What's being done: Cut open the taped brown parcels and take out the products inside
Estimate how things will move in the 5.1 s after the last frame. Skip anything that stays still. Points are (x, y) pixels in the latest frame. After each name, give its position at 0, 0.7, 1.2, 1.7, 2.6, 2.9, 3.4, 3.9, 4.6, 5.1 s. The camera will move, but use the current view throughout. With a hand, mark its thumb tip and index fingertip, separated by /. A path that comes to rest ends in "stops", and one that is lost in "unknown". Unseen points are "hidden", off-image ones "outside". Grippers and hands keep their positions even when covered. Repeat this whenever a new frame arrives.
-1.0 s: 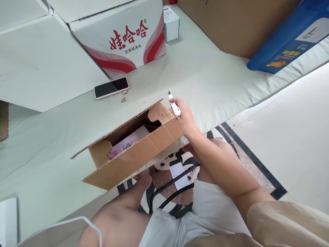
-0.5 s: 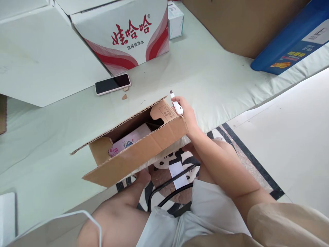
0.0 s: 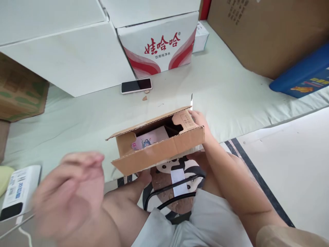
plain brown cardboard parcel: (157, 141) (157, 148) (159, 149) (167, 145) (163, 169) (161, 162) (153, 151) (155, 155) (148, 161) (156, 166)
small pink product box: (151, 140) (151, 140) (151, 140) (151, 140) (162, 156) (153, 156) (135, 159) (118, 173) hidden hidden
white utility knife: (192, 103) (192, 114) stops
left hand: (87, 172)/(102, 161) (134, 203)/(153, 164) (133, 192)/(136, 181) (129, 186)/(128, 193) (133, 213)/(126, 219) (130, 206)/(124, 211) (120, 197)/(117, 204) (126, 202)/(123, 208) (113, 193)/(113, 198) (115, 184)/(115, 175)
right hand: (183, 117)/(184, 113) (181, 164)/(183, 167) (173, 167)/(166, 151) (197, 146)/(187, 147) (177, 153)/(175, 156) (169, 161)/(167, 155) (158, 174)/(155, 165) (140, 196)/(130, 208) (135, 163)/(129, 172) unknown

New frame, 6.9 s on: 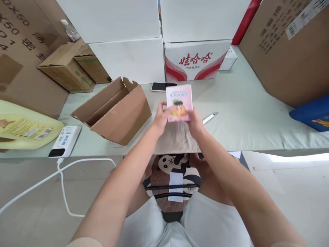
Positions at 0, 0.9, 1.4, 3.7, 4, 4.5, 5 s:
plain brown cardboard parcel: (114, 112) (114, 112) (114, 112) (114, 112) (222, 89) (230, 68) (230, 52)
small pink product box: (179, 103) (232, 92) (234, 80) (221, 76) (221, 76) (221, 76) hidden
left hand: (177, 105)/(168, 105) (177, 120)/(176, 126) (187, 131)/(179, 135) (184, 139)/(180, 145) (185, 140)/(178, 145) (187, 140)/(182, 146) (185, 139)/(181, 146)

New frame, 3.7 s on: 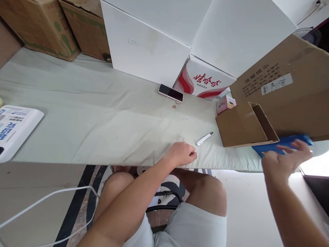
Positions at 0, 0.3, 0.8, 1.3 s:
plain brown cardboard parcel: (244, 125) (245, 124) (241, 106) (236, 89)
right hand: (264, 148)/(282, 138) (237, 138)/(250, 144) (230, 118)/(243, 121) (216, 107)/(219, 105)

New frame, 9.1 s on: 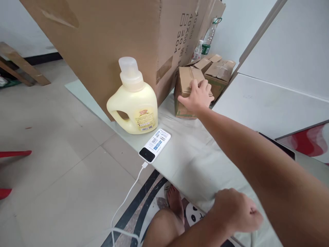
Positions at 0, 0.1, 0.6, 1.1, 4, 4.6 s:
taped brown parcel with green print: (190, 91) (192, 100) (328, 214) outside outside outside
left hand: (257, 217)/(249, 219) (255, 211)/(247, 214) (250, 182)/(244, 178) (286, 201)/(257, 169) outside/(327, 194) outside
right hand: (179, 98)/(189, 90) (190, 113)/(201, 103) outside outside unknown

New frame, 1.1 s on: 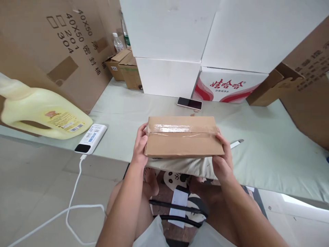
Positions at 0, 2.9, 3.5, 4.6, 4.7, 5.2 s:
white utility knife: (236, 143) (246, 133) (274, 138) (270, 133) (260, 138) (241, 139)
taped brown parcel with green print: (184, 137) (197, 138) (200, 140) (203, 141) (200, 140) (194, 132)
left hand: (145, 135)/(147, 125) (171, 135)/(170, 122) (172, 135)/(170, 121) (169, 135)/(169, 122) (162, 133)/(163, 121) (152, 127)/(154, 119)
right hand: (210, 155)/(213, 137) (271, 129)/(269, 143) (265, 139)/(259, 136) (295, 130)/(278, 127) (255, 129)/(255, 126) (234, 143)/(232, 127)

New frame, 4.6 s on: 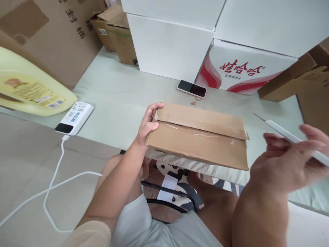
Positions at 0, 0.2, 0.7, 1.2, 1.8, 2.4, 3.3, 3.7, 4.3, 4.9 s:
white utility knife: (293, 139) (276, 143) (252, 141) (255, 139) (282, 161) (283, 168) (276, 170) (243, 154) (242, 153) (240, 152)
taped brown parcel with green print: (199, 136) (196, 135) (190, 124) (190, 130) (197, 145) (190, 146) (207, 147) (183, 139) (185, 132) (187, 125)
white Su-per Meal box: hidden hidden hidden (184, 135) (184, 135) (184, 135) (197, 127) (213, 105) hidden outside
left hand: (159, 124)/(161, 108) (151, 121)/(154, 106) (139, 112)/(144, 102) (129, 108)/(142, 114) (171, 139)/(173, 139) (142, 126)/(128, 147) (180, 139)/(182, 117) (188, 116)/(193, 60) unknown
right hand: outside/(300, 130) (270, 130)/(268, 125) (239, 145)/(240, 124) (251, 142)/(250, 129) (290, 159)/(280, 158) (284, 152)/(273, 152) (264, 160)/(262, 152) (231, 146)/(235, 143) (249, 135)/(238, 126) outside/(318, 59)

